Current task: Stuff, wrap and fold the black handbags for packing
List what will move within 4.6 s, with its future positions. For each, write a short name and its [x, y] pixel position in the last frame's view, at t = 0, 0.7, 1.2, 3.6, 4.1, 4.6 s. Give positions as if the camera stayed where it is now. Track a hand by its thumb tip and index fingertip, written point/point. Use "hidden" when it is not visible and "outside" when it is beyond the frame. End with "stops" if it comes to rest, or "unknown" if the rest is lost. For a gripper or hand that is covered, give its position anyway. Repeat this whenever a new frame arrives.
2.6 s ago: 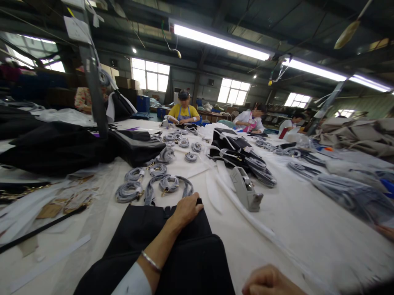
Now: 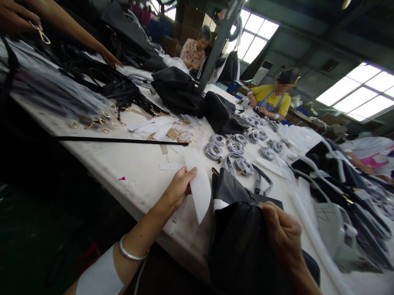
black handbag with wrapped handles: [249, 242] [245, 246] [239, 238] [244, 216] [242, 223] [244, 240]
white foam sheet: [198, 182] [191, 158] [189, 153] [214, 167] [217, 164] [221, 167]
left hand: [200, 168]/[198, 170] [200, 165]/[193, 161] [197, 157]/[191, 154] [212, 195]/[209, 188] unknown
right hand: [264, 206]/[257, 221] [237, 204]/[237, 215] [223, 181]/[214, 173] [218, 167]/[219, 167] [217, 182]/[211, 179] [219, 198]/[211, 194]

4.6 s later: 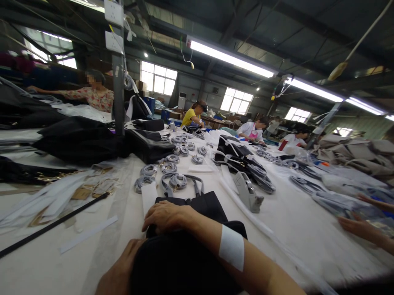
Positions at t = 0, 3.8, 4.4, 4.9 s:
black handbag with wrapped handles: [188, 254] [190, 220] [187, 208] [188, 208]
white foam sheet: [149, 199] [162, 223] [158, 221] [159, 213]
right hand: [155, 231]/[145, 234] [168, 241]/[174, 221] [170, 213]/[174, 210] [168, 212]/[173, 206]

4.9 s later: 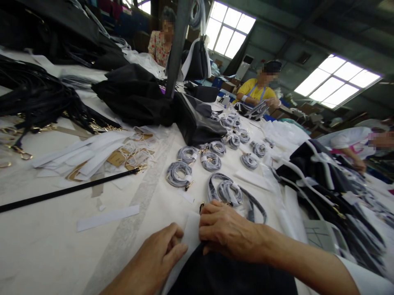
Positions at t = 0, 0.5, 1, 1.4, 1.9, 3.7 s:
black handbag with wrapped handles: [237, 277] [241, 279] outside outside outside hidden
white foam sheet: [187, 242] [194, 234] [187, 245] outside hidden hidden
left hand: [183, 244]/[182, 245] [196, 243]/[195, 246] [193, 257]/[190, 264] [191, 254]/[189, 249] [195, 248]/[187, 235] unknown
right hand: [201, 258]/[210, 247] [205, 259]/[213, 252] [199, 242]/[193, 218] [198, 232]/[196, 206] outside unknown

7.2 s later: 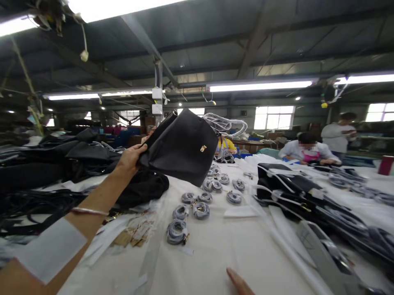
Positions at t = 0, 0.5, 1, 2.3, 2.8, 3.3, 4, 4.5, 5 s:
black handbag with gold clasp: [182, 147] [182, 220] outside outside outside outside outside outside outside
left hand: [150, 146]/[150, 147] [129, 204]/[130, 199] outside unknown

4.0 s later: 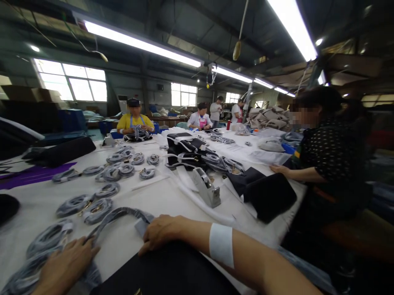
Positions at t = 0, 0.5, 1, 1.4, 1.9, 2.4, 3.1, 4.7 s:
black handbag with gold clasp: [169, 275] [158, 285] outside [150, 289] [146, 294] outside [138, 292] [148, 290]
coiled wrapped shoulder strap: [26, 276] [26, 276] [26, 276] [26, 276] [26, 276] [26, 276] [26, 276] [92, 249]
right hand: [140, 261]/[150, 252] [199, 194]/[196, 196] [139, 213]/[135, 206] [129, 214]/[126, 210] [137, 204]/[133, 202] [132, 211]/[130, 212] [116, 228]/[116, 227] [105, 226]/[94, 228]

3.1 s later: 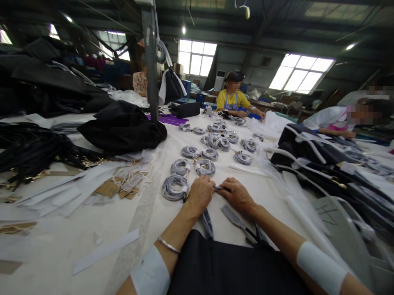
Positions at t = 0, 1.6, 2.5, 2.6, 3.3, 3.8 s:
black handbag with gold clasp: [231, 270] [244, 284] [235, 279] [234, 274] [221, 263] [212, 291]
coiled wrapped shoulder strap: [175, 188] [218, 207] [218, 203] [218, 205] [217, 207] [217, 204]
white paper strip: [106, 251] [106, 251] [106, 251] [106, 251] [106, 251] [100, 245]
right hand: [217, 191]/[216, 189] [226, 190]/[216, 184] [217, 188]/[214, 181] [218, 191]/[214, 185] [215, 184]/[216, 187] [110, 257]/[105, 241]

